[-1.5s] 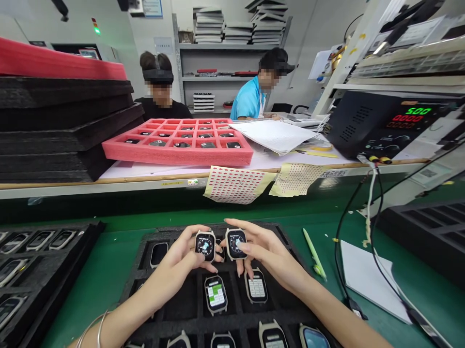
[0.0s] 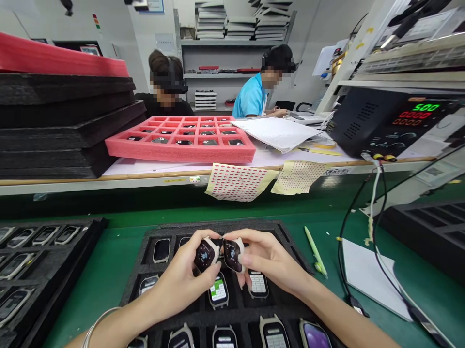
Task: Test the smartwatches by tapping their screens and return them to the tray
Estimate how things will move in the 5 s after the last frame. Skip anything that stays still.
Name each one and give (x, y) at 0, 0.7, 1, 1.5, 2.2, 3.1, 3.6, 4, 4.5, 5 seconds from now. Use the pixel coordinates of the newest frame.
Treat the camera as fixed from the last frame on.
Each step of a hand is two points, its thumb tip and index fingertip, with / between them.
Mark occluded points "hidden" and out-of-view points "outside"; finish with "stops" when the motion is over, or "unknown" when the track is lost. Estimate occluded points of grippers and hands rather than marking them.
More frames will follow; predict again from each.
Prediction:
silver smartwatch: (233, 254) (233, 258) (233, 259) (232, 259) (231, 250) (230, 247) (226, 256) (224, 255) (226, 259) (226, 262)
left hand: (216, 263)/(220, 240) (213, 264)/(220, 244) (214, 263)/(219, 243) (212, 261)/(218, 241) (218, 256)/(217, 232) (211, 253)/(211, 232) (209, 262)/(212, 243) (210, 259)/(213, 241) (209, 262)/(214, 246) (210, 266)/(214, 249)
right hand: (239, 257)/(225, 238) (238, 263)/(222, 243) (239, 264)/(222, 244) (239, 265)/(223, 244) (237, 249)/(221, 231) (235, 247)/(222, 226) (226, 264)/(215, 237) (226, 258)/(214, 233) (226, 265)/(211, 241) (227, 268)/(212, 245)

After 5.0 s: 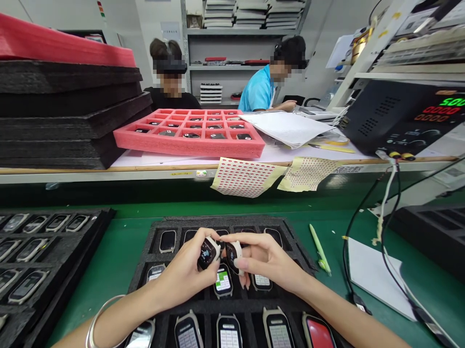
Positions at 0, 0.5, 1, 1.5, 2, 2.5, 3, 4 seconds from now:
silver smartwatch: (209, 253) (208, 254) (207, 250) (205, 246) (209, 243) (211, 245) (205, 259) (196, 269)
silver smartwatch: (233, 255) (234, 255) (236, 255) (235, 252) (238, 241) (240, 244) (272, 267) (288, 276)
left hand: (217, 258)/(221, 242) (216, 261)/(222, 244) (216, 257)/(220, 241) (216, 255)/(218, 232) (208, 243)/(217, 227) (211, 247)/(218, 232) (209, 261)/(213, 242) (204, 285)/(206, 247)
right hand: (234, 261)/(218, 238) (235, 260)/(220, 237) (237, 260)/(221, 235) (240, 251)/(223, 226) (239, 243)/(228, 217) (238, 242)/(227, 221) (268, 275)/(254, 245) (295, 284)/(273, 250)

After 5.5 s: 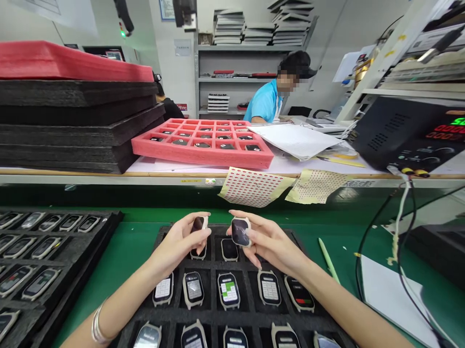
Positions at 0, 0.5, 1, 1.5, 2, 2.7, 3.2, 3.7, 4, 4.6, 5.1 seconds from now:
silver smartwatch: (199, 229) (203, 241) (204, 243) (200, 244) (197, 243) (198, 242) (206, 239) (209, 243) (209, 244) (206, 243) (200, 242)
silver smartwatch: (240, 232) (237, 239) (237, 240) (236, 241) (239, 239) (238, 242) (237, 241) (239, 244) (240, 245) (284, 250) hidden
left hand: (210, 225)/(212, 216) (214, 245)/(213, 225) (210, 250)/(214, 232) (207, 249)/(210, 231) (204, 246)/(207, 228) (205, 245)/(208, 230) (206, 239)/(211, 222) (209, 246)/(217, 229) (211, 246)/(216, 231) (215, 243)/(214, 232) (207, 245)/(206, 227)
right hand: (245, 229)/(231, 210) (243, 240)/(229, 221) (241, 241)/(228, 222) (239, 244)/(226, 225) (243, 241)/(229, 221) (242, 243)/(228, 223) (239, 240)/(227, 223) (241, 243)/(228, 219) (237, 251)/(227, 224) (286, 261)/(272, 235) (255, 246)/(259, 247)

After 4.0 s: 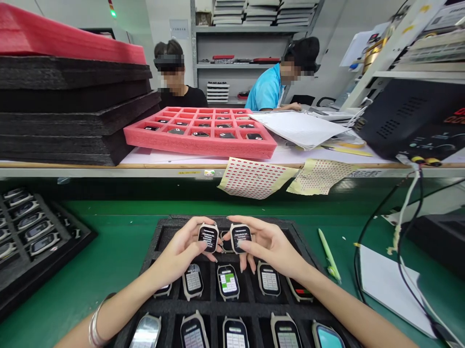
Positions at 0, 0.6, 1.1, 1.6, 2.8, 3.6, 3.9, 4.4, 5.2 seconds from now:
silver smartwatch: (208, 238) (205, 237) (199, 236) (172, 240) stops
silver smartwatch: (240, 238) (285, 242) hidden hidden (288, 241) stops
silver smartwatch: (197, 243) (197, 243) (197, 243) (197, 243) (207, 235) (207, 241) (207, 240) (207, 241) (212, 234)
purple smartwatch: hidden (256, 240) (255, 240) (261, 236) (237, 239) (238, 242) (239, 241) (239, 242) (240, 234)
left hand: (210, 239)/(215, 224) (214, 236)/(214, 225) (206, 238)/(205, 220) (192, 240)/(188, 231) (219, 240)/(219, 215) (218, 244)/(223, 225) (217, 244)/(222, 224) (217, 246)/(223, 224) (211, 231)/(219, 216)
right hand: (237, 245)/(227, 216) (287, 252)/(274, 226) (256, 238)/(260, 238) (254, 236)/(255, 232) (240, 244)/(225, 221) (239, 245)/(224, 225) (240, 245)/(226, 224) (239, 246)/(226, 225) (242, 231)/(231, 215)

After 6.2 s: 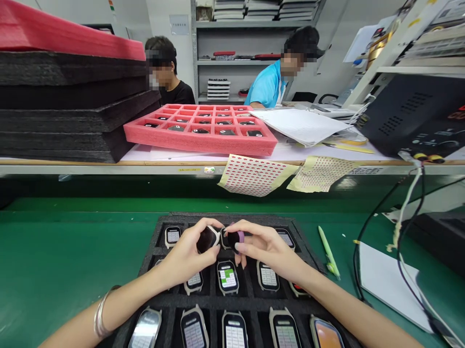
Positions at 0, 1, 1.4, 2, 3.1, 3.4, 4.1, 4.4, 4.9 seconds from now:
purple smartwatch: (235, 240) (238, 242) (239, 241) (240, 239) (243, 231) (243, 234) (237, 241) stops
left hand: (218, 245)/(223, 226) (215, 245)/(222, 230) (216, 242)/(220, 227) (214, 240)/(218, 224) (211, 229)/(218, 214) (212, 231)/(221, 216) (217, 244)/(221, 227) stops
right hand: (238, 245)/(225, 227) (240, 248)/(226, 227) (242, 247)/(227, 226) (241, 244)/(228, 224) (244, 227)/(232, 211) (244, 230)/(232, 212) (238, 247)/(226, 228) (239, 247)/(225, 224) (239, 246)/(224, 223)

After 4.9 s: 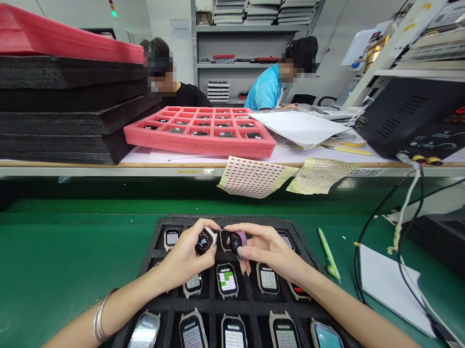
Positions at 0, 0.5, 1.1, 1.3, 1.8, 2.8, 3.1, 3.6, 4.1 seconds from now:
purple smartwatch: (238, 244) (237, 243) (238, 242) (239, 243) (240, 241) (240, 240) (240, 241) (239, 242) (254, 240)
left hand: (216, 246)/(220, 230) (217, 245)/(219, 230) (215, 243)/(218, 226) (213, 244)/(216, 230) (213, 242)/(216, 228) (213, 235)/(219, 220) (212, 234)/(219, 220) (213, 238)/(220, 220) (217, 232)/(218, 221)
right hand: (238, 248)/(224, 225) (237, 248)/(224, 227) (238, 248)/(226, 227) (238, 249)/(226, 227) (240, 249)/(227, 227) (241, 231)/(227, 219) (239, 235)/(227, 217) (235, 254)/(227, 218) (255, 252)/(244, 227)

